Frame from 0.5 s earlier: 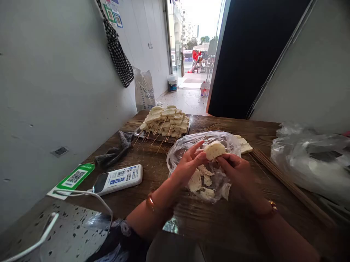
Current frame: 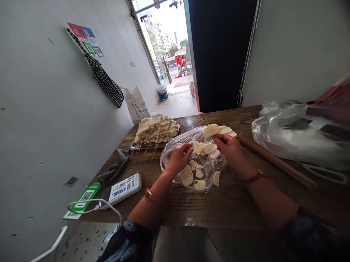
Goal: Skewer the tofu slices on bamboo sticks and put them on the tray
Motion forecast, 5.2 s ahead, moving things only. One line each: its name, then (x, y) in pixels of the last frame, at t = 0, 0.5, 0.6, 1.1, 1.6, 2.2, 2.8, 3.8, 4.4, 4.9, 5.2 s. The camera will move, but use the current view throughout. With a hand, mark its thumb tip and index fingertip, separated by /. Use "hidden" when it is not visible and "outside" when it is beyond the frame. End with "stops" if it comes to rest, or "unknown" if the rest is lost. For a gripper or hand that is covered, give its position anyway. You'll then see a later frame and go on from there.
bamboo skewer with tofu: (213, 135) (214, 134) (213, 134) (199, 148) (208, 141) (193, 161) (194, 161) (194, 160) (195, 157) stops
pale tofu slice: (212, 131) (212, 130) (211, 129) (196, 145) (207, 138) (191, 157) (191, 157) (192, 157) (193, 155) (197, 155) (197, 156)
pale tofu slice: hidden (198, 143) (193, 138) (183, 141) (183, 148) (173, 145) (174, 146) (178, 147) (179, 147) (179, 149) (179, 150)
left hand: (193, 150)/(194, 147) (195, 146)/(195, 145) (191, 142)/(191, 139) (178, 141)/(179, 138) (185, 154)/(181, 140) (173, 145)/(173, 142) (173, 145)/(173, 142) (179, 148)/(178, 142) (174, 147)/(177, 139) (179, 151)/(184, 144) (180, 151)/(185, 146)
right hand: (213, 138)/(212, 139) (214, 136)/(212, 139) (214, 136)/(212, 139) (201, 152)/(199, 154) (207, 144)/(208, 145) (197, 163)/(196, 164) (197, 163)/(196, 164) (197, 162)/(196, 164) (197, 161)/(198, 164) stops

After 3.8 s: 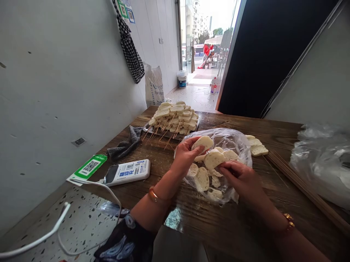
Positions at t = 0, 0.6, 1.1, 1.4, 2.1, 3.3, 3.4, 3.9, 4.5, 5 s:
bamboo skewer with tofu: (217, 164) (219, 162) (221, 160) (220, 160) (221, 161) (246, 136) (244, 138) (236, 141) (221, 151) (215, 156)
pale tofu slice: (214, 159) (217, 159) (221, 160) (220, 160) (221, 162) (248, 141) (246, 141) (238, 144) (224, 154) (218, 159)
pale tofu slice: (203, 144) (207, 145) (207, 148) (207, 150) (212, 151) (244, 127) (241, 128) (232, 132) (215, 144) (209, 150)
small pale tofu slice: hidden hidden hidden hidden hidden (206, 157) (206, 157) (206, 154) (191, 138) (191, 138)
left hand: (207, 147)/(204, 139) (203, 145)/(204, 135) (209, 151)/(214, 144) (210, 151)/(215, 147) (212, 152)/(216, 150) (206, 143)/(207, 141) (208, 145)/(208, 143) (205, 158)/(205, 157) (195, 140)/(190, 134) (193, 139)/(189, 134)
right hand: (220, 168)/(217, 169) (222, 168)/(220, 171) (222, 167)/(222, 170) (222, 168)/(222, 171) (220, 168)/(224, 176) (250, 150)/(246, 150) (249, 150)/(244, 150) (241, 152)/(237, 153) (229, 162)/(226, 163) (226, 165)/(221, 165)

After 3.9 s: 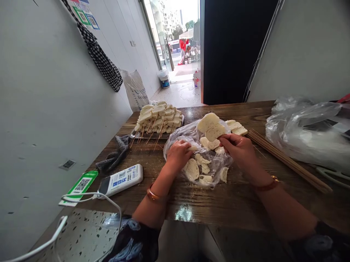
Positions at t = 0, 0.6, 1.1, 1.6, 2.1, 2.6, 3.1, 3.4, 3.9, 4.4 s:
bamboo skewer with tofu: (214, 130) (202, 141) (200, 148) (200, 147) (199, 148) stops
pale tofu slice: (215, 132) (205, 144) (202, 150) (203, 149) (201, 150) stops
pale tofu slice: (209, 122) (196, 136) (193, 143) (194, 143) (192, 144) (191, 146) (191, 146) (190, 145) (191, 144) (193, 146)
small pale tofu slice: (192, 148) (172, 136) (172, 136) (173, 139) (174, 137) (170, 136) (172, 136) (174, 136) (176, 137) (173, 140)
left hand: (192, 152)/(192, 151) (176, 137)/(172, 133) (174, 137)/(172, 133) (176, 137)/(171, 136) (173, 135)/(173, 134) (171, 135)/(169, 134) (173, 136)/(170, 133) (176, 137)/(173, 135) (177, 138)/(176, 135) (176, 138)/(183, 137)
right hand: (219, 138)/(217, 140) (210, 149)/(209, 152) (209, 153)/(207, 154) (210, 153)/(207, 153) (207, 155)/(205, 155) (206, 156)/(204, 157) stops

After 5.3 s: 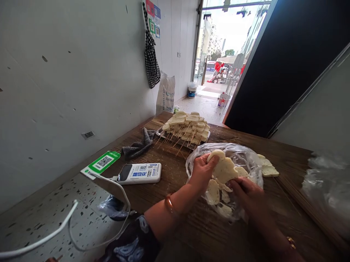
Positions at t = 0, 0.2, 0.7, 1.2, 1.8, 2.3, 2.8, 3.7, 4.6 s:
bamboo skewer with tofu: (224, 170) (224, 168) (219, 162) (227, 155) (270, 159) (270, 160) (257, 145) (228, 159) (268, 152)
pale tofu slice: (228, 175) (228, 175) (223, 168) (234, 163) (272, 165) (272, 166) (263, 156) (234, 169) (268, 160)
pale tofu slice: (223, 167) (223, 167) (219, 161) (231, 154) (273, 157) (274, 159) (261, 144) (227, 159) (271, 150)
small pale tofu slice: (217, 157) (216, 157) (212, 152) (222, 146) (268, 150) (269, 153) (256, 133) (220, 148) (269, 143)
skewered tofu slices: (267, 167) (267, 167) (267, 167) (267, 167) (267, 167) (269, 163) (244, 142) (217, 160) (262, 151)
left hand: (222, 156)/(223, 159) (221, 155)/(221, 157) (216, 150)/(214, 150) (220, 149)/(216, 143) (216, 147)/(215, 146) (218, 149)/(216, 147) (216, 150)/(216, 149) (213, 151)/(214, 149) (212, 145)/(214, 144)
right hand: (230, 181)/(229, 186) (230, 180)/(228, 184) (233, 178)/(228, 176) (243, 171)/(238, 169) (282, 174)/(277, 175) (279, 179)/(276, 182) (264, 170)/(259, 171) (236, 181)/(232, 178) (271, 169)/(265, 172)

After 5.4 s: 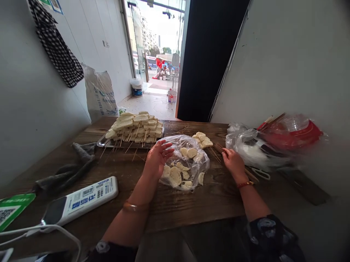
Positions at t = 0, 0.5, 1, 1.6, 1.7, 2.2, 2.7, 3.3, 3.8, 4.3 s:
bundle of bamboo skewers: (241, 166) (232, 161) (210, 155) (197, 154) (198, 154) (223, 155) (232, 160) (244, 169) stops
single bamboo skewer: hidden hidden hidden (185, 159) (186, 158) (183, 154) (183, 155) (191, 157) (223, 153) (209, 174)
left hand: (161, 141)/(166, 142) (162, 143)/(166, 144) (174, 149)/(176, 150) (177, 152)/(176, 155) (177, 153)/(176, 155) (161, 144)/(160, 148) (166, 145)/(165, 149) (180, 150)/(180, 150) stops
right hand: (223, 153)/(222, 150) (237, 166)/(237, 163) (213, 168)/(214, 165) (201, 171)/(203, 164) (202, 171)/(203, 165) (222, 168)/(222, 163) (232, 160)/(231, 156) (196, 162)/(193, 162) (226, 159)/(222, 156) (204, 181)/(201, 178)

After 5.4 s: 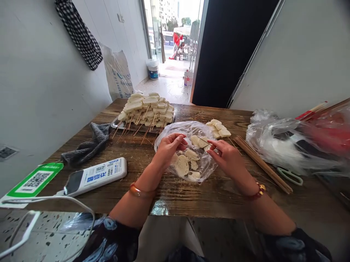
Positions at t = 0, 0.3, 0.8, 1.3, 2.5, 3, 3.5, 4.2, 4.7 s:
single bamboo skewer: (213, 146) (218, 157) (240, 153) (220, 132) (232, 131) (233, 130) (234, 130) (205, 144) (228, 135)
clear plastic bag of tofu slices: (186, 151) (186, 152) (206, 154) (201, 154) (208, 153) (204, 155) stops
broken tofu piece: (208, 148) (219, 153) stops
pale tofu slice: (202, 142) (202, 142) (202, 142) (202, 142) (202, 142) (228, 149) (236, 142) (206, 130) (202, 134)
left hand: (185, 136)/(186, 138) (184, 136)/(186, 138) (187, 138)/(187, 140) (192, 169)/(194, 165) (187, 134)/(186, 131) (214, 149)/(210, 144) (207, 137)/(198, 130) (194, 133)/(188, 130) (191, 134)/(183, 124)
right hand: (209, 150)/(206, 143) (208, 159)/(206, 160) (232, 153)/(230, 149) (220, 136)/(216, 135) (235, 134)/(230, 131) (234, 134)/(228, 131) (236, 134)/(231, 130) (210, 152)/(204, 149) (228, 139)/(223, 134)

